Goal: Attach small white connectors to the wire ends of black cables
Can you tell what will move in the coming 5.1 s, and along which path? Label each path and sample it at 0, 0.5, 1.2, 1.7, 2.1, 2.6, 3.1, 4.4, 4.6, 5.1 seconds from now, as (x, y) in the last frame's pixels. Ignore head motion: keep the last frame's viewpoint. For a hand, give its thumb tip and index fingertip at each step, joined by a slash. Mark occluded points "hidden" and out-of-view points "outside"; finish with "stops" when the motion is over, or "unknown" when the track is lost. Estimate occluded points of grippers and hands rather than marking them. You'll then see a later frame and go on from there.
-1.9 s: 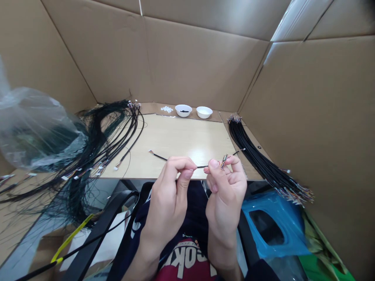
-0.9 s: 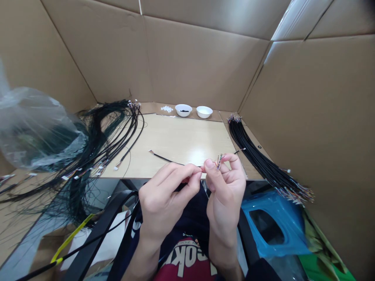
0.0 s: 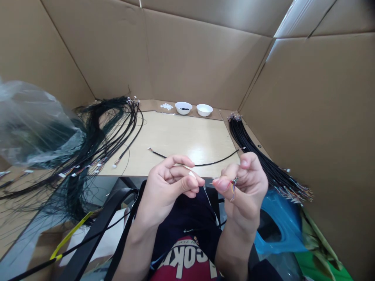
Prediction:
black cable with loose coloured wire ends: (234, 182) (231, 179) (229, 181) (226, 181) (225, 182) (225, 181) (223, 178) (219, 175) (217, 175) (216, 172)
small white connector: (192, 175) (195, 181) (195, 177) (197, 179) (199, 181) (199, 179) (199, 178) (199, 175) stops
left hand: (203, 177)/(196, 170) (204, 185)/(194, 176) (200, 177)/(194, 172) (199, 176)/(196, 170) (199, 177)/(186, 163) (200, 175)/(186, 163) (199, 175)/(186, 164) (198, 171)/(168, 169) stops
right hand: (211, 181)/(241, 173) (212, 177)/(236, 172) (207, 178)/(237, 175) (207, 180)/(236, 176) (206, 182)/(235, 179) (204, 181)/(234, 179) (204, 179)/(233, 178) (197, 183)/(227, 171) (198, 183)/(222, 164) (200, 170)/(229, 172)

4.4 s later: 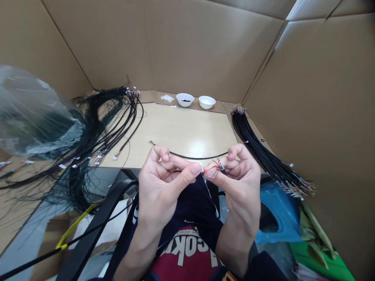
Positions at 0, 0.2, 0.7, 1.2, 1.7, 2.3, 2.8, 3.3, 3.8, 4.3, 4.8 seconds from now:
black cable with loose coloured wire ends: (222, 168) (220, 168) (219, 165) (228, 164) (225, 167) (227, 169) (227, 167) (225, 167) (215, 163) (214, 161) (213, 160)
small white connector: (201, 168) (199, 166) (200, 166) (210, 164) (207, 166) (208, 170) (207, 167) (206, 166) (196, 162) (197, 164) (194, 160)
left hand: (200, 164)/(168, 162) (198, 163)/(167, 160) (198, 164)/(165, 161) (206, 163)/(178, 155) (206, 170)/(208, 158) (210, 176)/(212, 165) (206, 173)/(209, 162) (204, 172)/(206, 161) (194, 167)/(198, 157) (191, 171)/(198, 171) (190, 162)/(196, 164)
right hand: (199, 176)/(230, 165) (200, 176)/(226, 157) (202, 163)/(232, 165) (211, 160)/(238, 169) (210, 165)/(237, 175) (210, 167)/(240, 176) (210, 167)/(239, 176) (209, 165)/(237, 174) (208, 173)/(225, 154) (208, 166)/(221, 157) (208, 165)/(217, 160)

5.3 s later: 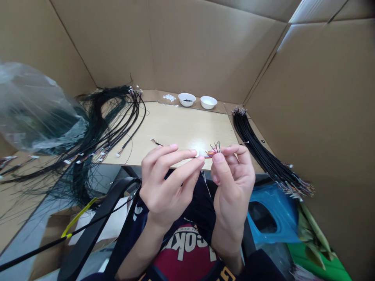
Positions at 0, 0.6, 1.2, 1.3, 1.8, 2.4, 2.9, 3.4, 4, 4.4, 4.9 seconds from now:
black cable with loose coloured wire ends: (217, 153) (219, 155) (223, 158) (223, 158) (221, 160) (217, 161) (213, 159) (212, 157) (202, 156) stops
small white connector: (201, 153) (202, 152) (206, 151) (205, 152) (204, 154) (199, 154) (196, 156) (192, 154) (190, 152) (188, 150) (185, 155)
left hand: (193, 160)/(202, 161) (201, 166)/(208, 168) (193, 164)/(198, 163) (192, 162)/(199, 162) (195, 162)/(202, 163) (195, 161)/(199, 166) (200, 162)/(205, 166) (195, 162)/(199, 168) (189, 154)/(195, 156) (196, 165)/(200, 168) (188, 155)/(192, 156)
right hand: (214, 154)/(223, 156) (208, 157)/(224, 155) (208, 160)/(225, 158) (208, 161)/(225, 158) (207, 161)/(225, 157) (208, 164)/(223, 156) (204, 161)/(218, 153) (204, 158)/(213, 152) (200, 157)/(199, 163) (200, 157)/(199, 156) (200, 158)/(196, 158)

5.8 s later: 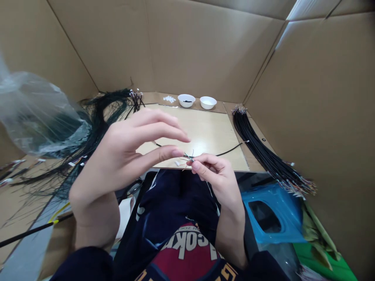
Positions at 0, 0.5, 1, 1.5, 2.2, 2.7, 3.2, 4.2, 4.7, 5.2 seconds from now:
black cable with loose coloured wire ends: (191, 160) (188, 170) (201, 160) (195, 170) (200, 153) (204, 158) (211, 162) (208, 163) (207, 163) (211, 163)
small white connector: (178, 163) (171, 177) (187, 168) (177, 181) hidden hidden (193, 174) (193, 169) (194, 167) (191, 172)
left hand: (187, 156)/(194, 152) (196, 155)/(195, 168) (193, 162)/(193, 161) (205, 159)/(198, 168) (187, 159)/(195, 160) (189, 157)/(191, 163) (184, 166)/(186, 164) (186, 167)/(195, 174) (186, 170)/(197, 176) (187, 170)/(191, 166)
right hand: (189, 165)/(188, 167) (183, 173)/(185, 181) (198, 163)/(196, 171) (190, 175)/(190, 181) (196, 156)/(193, 151) (194, 162)/(198, 163) (199, 163)/(202, 172) (197, 166)/(200, 173) (195, 165)/(198, 173) (198, 165)/(200, 172)

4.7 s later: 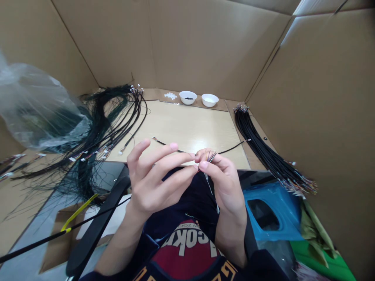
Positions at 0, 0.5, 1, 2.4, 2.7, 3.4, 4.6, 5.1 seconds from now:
left hand: (188, 167)/(199, 173) (188, 167)/(192, 163) (194, 165)/(195, 178) (195, 168)/(198, 177) (193, 165)/(196, 175) (192, 162)/(195, 172) (190, 163)/(193, 172) (191, 167)/(194, 175)
right hand: (196, 162)/(199, 170) (200, 162)/(202, 170) (200, 167)/(204, 176) (199, 167)/(203, 177) (199, 163)/(201, 173) (198, 162)/(201, 172) (196, 168)/(198, 175) (197, 166)/(199, 174)

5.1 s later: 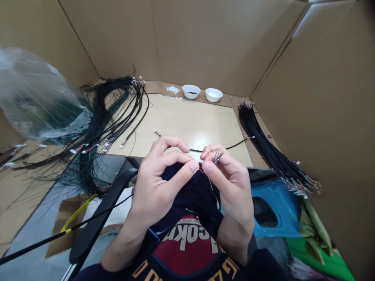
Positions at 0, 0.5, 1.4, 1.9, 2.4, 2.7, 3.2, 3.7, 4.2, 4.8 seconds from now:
black cable with loose coloured wire ends: (215, 161) (213, 156) (181, 134) (204, 137) (209, 143) (209, 144) (208, 144) (202, 139) (197, 140) (195, 144)
small white connector: (198, 162) (198, 161) (200, 146) (201, 141) (208, 150) (207, 151) (204, 151) (197, 149) (190, 148) (185, 149)
black cable with fitted white connectors: (200, 151) (200, 151) (200, 148) (200, 145) (200, 151) (199, 152) (195, 150) (208, 152) (205, 148) (205, 148)
right hand: (201, 162)/(202, 170) (205, 157)/(202, 164) (171, 134)/(174, 133) (182, 135)/(189, 132) (181, 143)/(190, 141) (180, 143)/(190, 142) (178, 142)/(189, 142) (187, 141)/(187, 132) (186, 146)/(183, 138) (194, 144)/(187, 145)

